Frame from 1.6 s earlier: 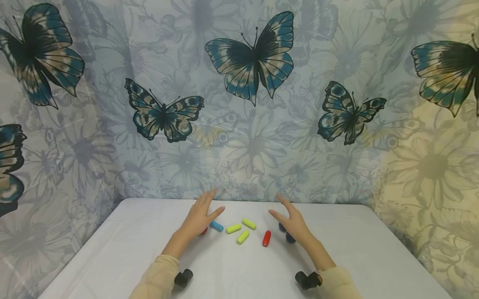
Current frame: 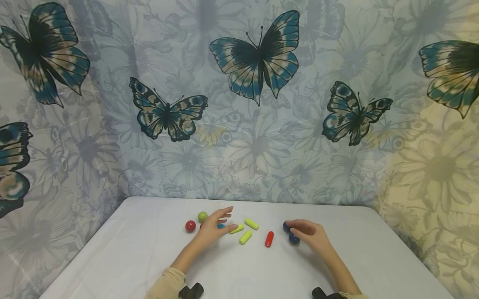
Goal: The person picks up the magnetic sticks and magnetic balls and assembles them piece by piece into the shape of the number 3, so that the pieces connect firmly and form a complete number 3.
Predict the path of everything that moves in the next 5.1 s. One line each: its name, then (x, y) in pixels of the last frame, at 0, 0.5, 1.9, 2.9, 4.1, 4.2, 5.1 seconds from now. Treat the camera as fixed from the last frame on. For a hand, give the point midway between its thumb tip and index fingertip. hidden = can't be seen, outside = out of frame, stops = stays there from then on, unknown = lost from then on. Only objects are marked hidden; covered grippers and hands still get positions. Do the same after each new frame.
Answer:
dark blue magnetic ball: (294, 238) (294, 238) (294, 237) (288, 239) (274, 244) (274, 245) (270, 242)
left hand: (241, 217) (248, 225) (253, 238) (252, 242) (256, 247) stops
right hand: (297, 227) (299, 230) (299, 236) (294, 238) (281, 245) (280, 244) (275, 242)

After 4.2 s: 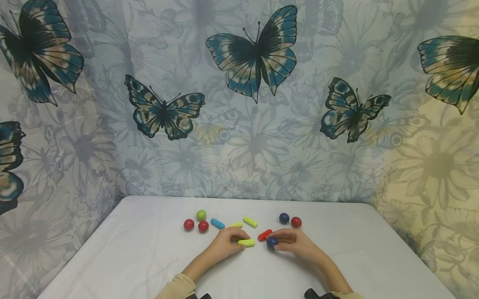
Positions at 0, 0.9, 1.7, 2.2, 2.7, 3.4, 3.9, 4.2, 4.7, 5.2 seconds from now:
dark blue magnetic ball: (272, 243) (268, 240) (265, 243) stops
left hand: (255, 245) (255, 246) (256, 246) (256, 247) (256, 247) (257, 246) (247, 230) (238, 223) (217, 213) (200, 213)
right hand: (279, 242) (274, 240) (270, 243) stops

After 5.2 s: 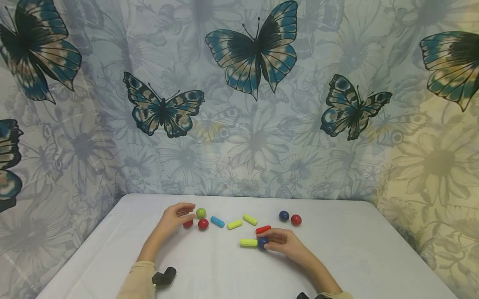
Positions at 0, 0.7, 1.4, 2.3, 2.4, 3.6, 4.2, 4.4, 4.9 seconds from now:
red magnetic ball: (188, 223) (187, 220) (195, 216) (223, 229) (225, 231) (234, 242) stops
left hand: (200, 211) (195, 220) (203, 215) (231, 229) (233, 231) (242, 242) (247, 236) (252, 235) (259, 242)

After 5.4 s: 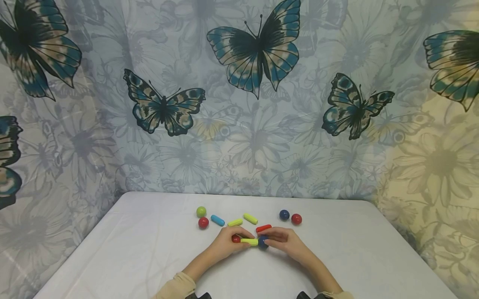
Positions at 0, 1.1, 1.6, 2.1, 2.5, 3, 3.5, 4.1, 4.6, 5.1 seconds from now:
right hand: (269, 238) (280, 226) (275, 226) (270, 227) stops

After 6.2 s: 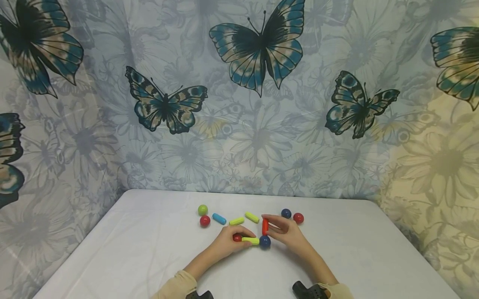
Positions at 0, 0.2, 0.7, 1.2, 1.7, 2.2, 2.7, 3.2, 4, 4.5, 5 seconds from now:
right hand: (272, 226) (272, 226) (272, 226) (271, 226) (271, 225) (271, 224) (276, 218) (284, 212) (284, 215) (285, 220) (285, 220)

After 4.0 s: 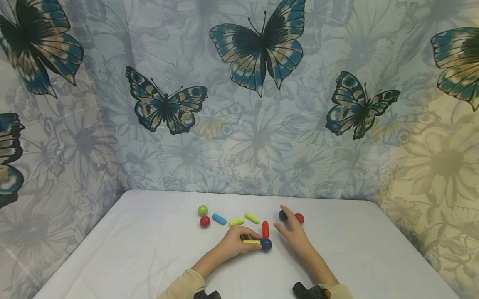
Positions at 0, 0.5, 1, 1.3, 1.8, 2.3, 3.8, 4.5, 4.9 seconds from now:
dark blue magnetic ball: (283, 215) (279, 219) (279, 220) (279, 219) (273, 216) (268, 214) (265, 219) stops
right hand: (285, 215) (285, 220) (285, 221) (285, 219) (279, 215) (275, 214) (272, 218) (271, 217) (267, 216)

